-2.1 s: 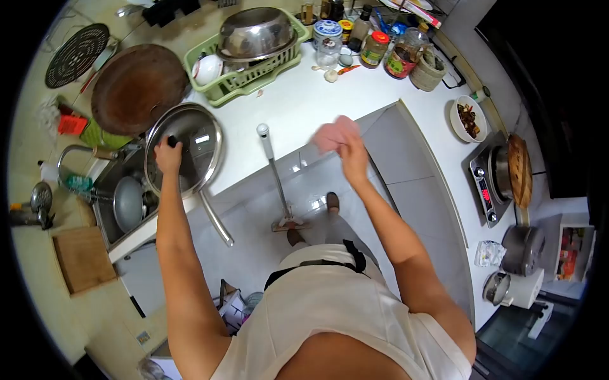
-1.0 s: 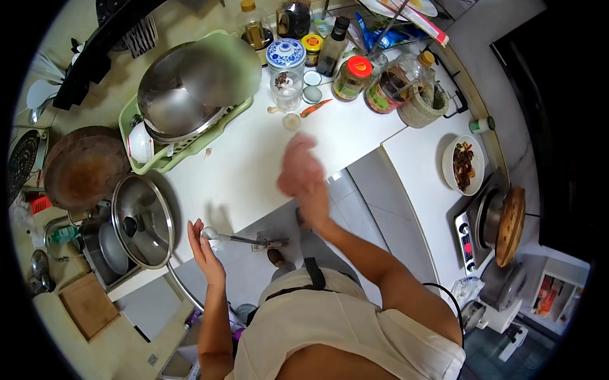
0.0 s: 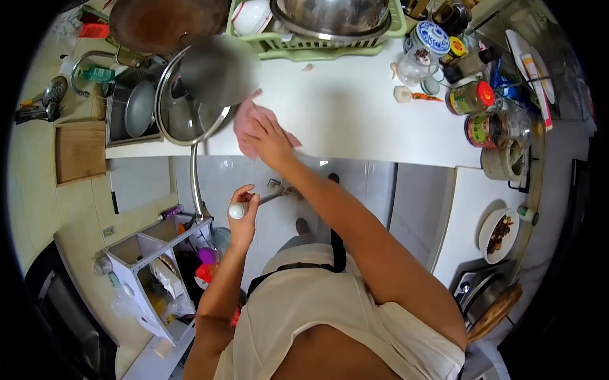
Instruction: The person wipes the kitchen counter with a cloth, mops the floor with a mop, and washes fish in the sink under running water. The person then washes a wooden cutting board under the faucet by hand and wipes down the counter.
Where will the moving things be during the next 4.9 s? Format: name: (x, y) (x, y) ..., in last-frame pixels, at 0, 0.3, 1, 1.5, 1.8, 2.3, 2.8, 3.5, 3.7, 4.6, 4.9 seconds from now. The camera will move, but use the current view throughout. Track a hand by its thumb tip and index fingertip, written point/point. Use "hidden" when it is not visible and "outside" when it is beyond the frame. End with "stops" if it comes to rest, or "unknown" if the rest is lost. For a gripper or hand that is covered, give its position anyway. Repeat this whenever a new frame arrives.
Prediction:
pink cloth: (255, 127) (294, 145) (326, 184) stops
sponge mop with metal handle: (261, 200) (247, 223) (246, 251) (318, 244) (344, 274) (334, 251) (334, 287) (288, 236) (294, 250) (342, 282) (361, 266)
left hand: (256, 198)/(252, 188) (230, 238)/(228, 230) (233, 285)/(228, 278) (330, 283)/(331, 276) (353, 324)/(355, 317) (340, 291)/(340, 291) (340, 332)/(340, 330) (294, 269)/(297, 262) (299, 280)/(303, 276) (338, 310)/(341, 309) (356, 299)/(361, 294)
right hand: (257, 144)/(245, 135) (312, 155)/(305, 149) (324, 174)/(334, 155) (331, 328)/(331, 320) (361, 353)/(367, 352) (345, 320)/(351, 313) (343, 359)/(348, 351) (300, 302)/(304, 293) (305, 314)/(309, 307) (330, 341)/(338, 338) (351, 325)/(357, 320)

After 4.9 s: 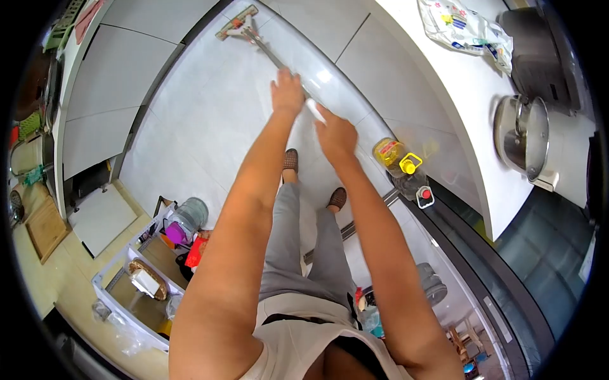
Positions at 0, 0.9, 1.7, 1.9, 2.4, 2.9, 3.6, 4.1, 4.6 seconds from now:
sponge mop with metal handle: (280, 66) (369, 160) (266, 97) (321, 171) (264, 210) (258, 230) (267, 269) (347, 278) (296, 271)
left hand: (300, 93)/(298, 80) (395, 218)/(394, 215) (295, 128)/(304, 117) (366, 203)/(364, 204) (310, 215)/(310, 214) (296, 233)/(297, 232) (300, 259)/(300, 256) (389, 280)/(389, 279) (319, 263)/(320, 260)
right hand: (321, 127)/(322, 109) (413, 265)/(419, 244) (317, 164)/(312, 137) (395, 262)/(389, 240) (346, 257)/(330, 244) (334, 274)/(314, 261) (329, 291)/(312, 285) (419, 316)/(407, 311) (351, 300)/(345, 294)

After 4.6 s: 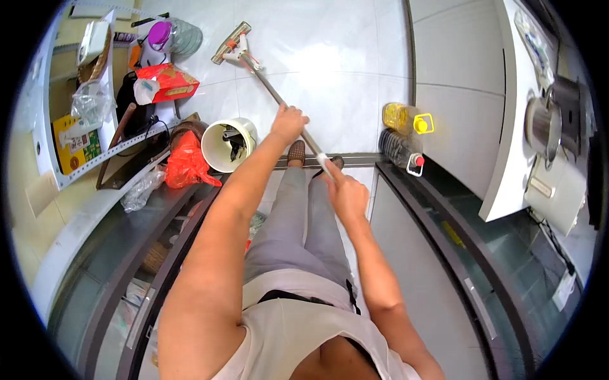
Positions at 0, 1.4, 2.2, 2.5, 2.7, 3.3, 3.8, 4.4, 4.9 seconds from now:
sponge mop with metal handle: (281, 103) (360, 237) (315, 189) (330, 242) (317, 223) (268, 149) (285, 159) (323, 202) (325, 220)
cream plastic bucket: (228, 145) (228, 145) (228, 145) (228, 145) (228, 145) (228, 145) (229, 144) (245, 183) (239, 195)
left hand: (299, 128)/(303, 126) (358, 280)/(358, 278) (327, 205)/(325, 202) (348, 279)/(347, 279) (336, 260)/(336, 261) (230, 172)/(231, 176) (234, 162)/(234, 161) (238, 202)/(239, 200) (227, 213)/(228, 212)
right hand: (329, 180)/(330, 161) (359, 328)/(369, 317) (340, 266)/(344, 252) (359, 322)/(360, 312) (348, 308)/(349, 297) (297, 195)/(295, 178) (319, 220)/(318, 205) (358, 254)/(359, 240) (348, 254)/(348, 241)

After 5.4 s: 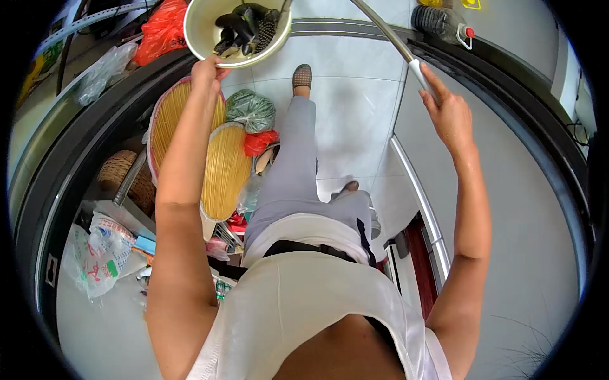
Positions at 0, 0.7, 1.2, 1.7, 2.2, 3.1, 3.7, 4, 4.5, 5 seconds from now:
sponge mop with metal handle: (371, 14) (366, 27) outside outside hidden hidden hidden hidden hidden hidden
cream plastic bucket: (238, 27) (246, 29) outside hidden hidden hidden hidden hidden hidden hidden
left hand: (218, 59)/(219, 57) (232, 80)/(232, 77) (205, 50)/(207, 48) outside unknown
right hand: (424, 93)/(425, 66) (447, 150)/(450, 125) (432, 60)/(438, 33) unknown

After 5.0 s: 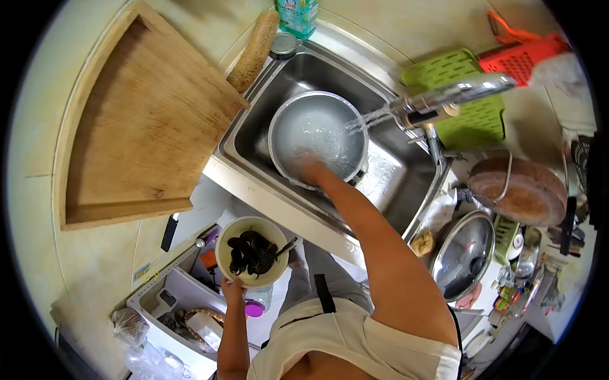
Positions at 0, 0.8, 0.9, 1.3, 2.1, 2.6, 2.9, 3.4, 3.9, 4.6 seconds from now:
cream plastic bucket: (252, 252) (248, 245) (247, 246) (243, 245) (236, 247) (233, 247) (230, 245) (229, 244) (229, 249) (231, 250)
steel basin: (318, 140) (317, 140) (318, 141) (319, 142) (319, 142) (319, 142) (330, 150) (364, 174) (363, 189) (336, 143)
left hand: (240, 281)/(232, 275) (236, 275)/(229, 271) (235, 274)/(228, 270) (230, 273)/(227, 267) (221, 272)/(220, 268) (222, 275)/(219, 268) (220, 274)/(215, 268) (216, 268)/(213, 264) (216, 271)/(213, 266) (215, 273)/(211, 268)
right hand: (299, 167)/(290, 156) (319, 143)/(322, 129) (330, 165)/(333, 156) (373, 157)/(385, 148) (407, 152)/(400, 149) (345, 170)/(345, 173) (364, 170)/(364, 167) (390, 166)/(396, 165) (394, 193)/(397, 193) (352, 177)/(358, 172)

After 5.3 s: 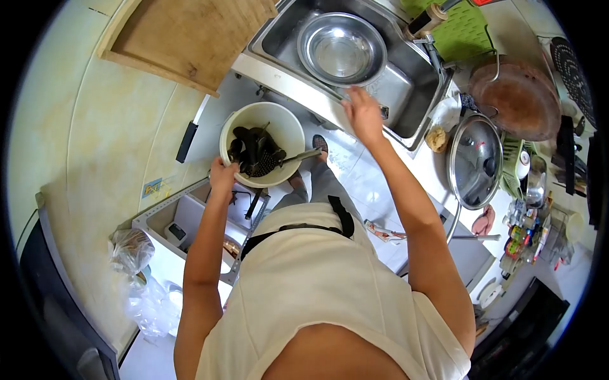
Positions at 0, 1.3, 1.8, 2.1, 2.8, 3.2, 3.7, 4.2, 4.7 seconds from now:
cream plastic bucket: (263, 144) (270, 145) (278, 141) (278, 143) (277, 145) (283, 146) (271, 145) (274, 140) (281, 140)
curved dark eggplant: hidden (326, 85) (327, 45) (327, 45) (327, 45) (327, 45) (327, 45) (327, 45) hidden
dark eggplant: hidden hidden hidden hidden hidden (270, 133) (314, 101) (340, 51) hidden
left hand: (237, 166)/(229, 159) (235, 163)/(227, 150) (244, 159)/(237, 146) (245, 161)/(237, 147) (245, 161)/(236, 148) (252, 163)/(240, 147) (242, 161)/(230, 148) (242, 157)/(232, 144) (247, 160)/(234, 141)
right hand: (346, 103)/(347, 89) (341, 103)/(326, 77) (404, 65)/(407, 46) (367, 76)/(360, 62) (272, 127)/(272, 117) (263, 155)/(272, 149) (332, 108)/(326, 105) (299, 81)/(296, 80) (262, 151)/(259, 143)

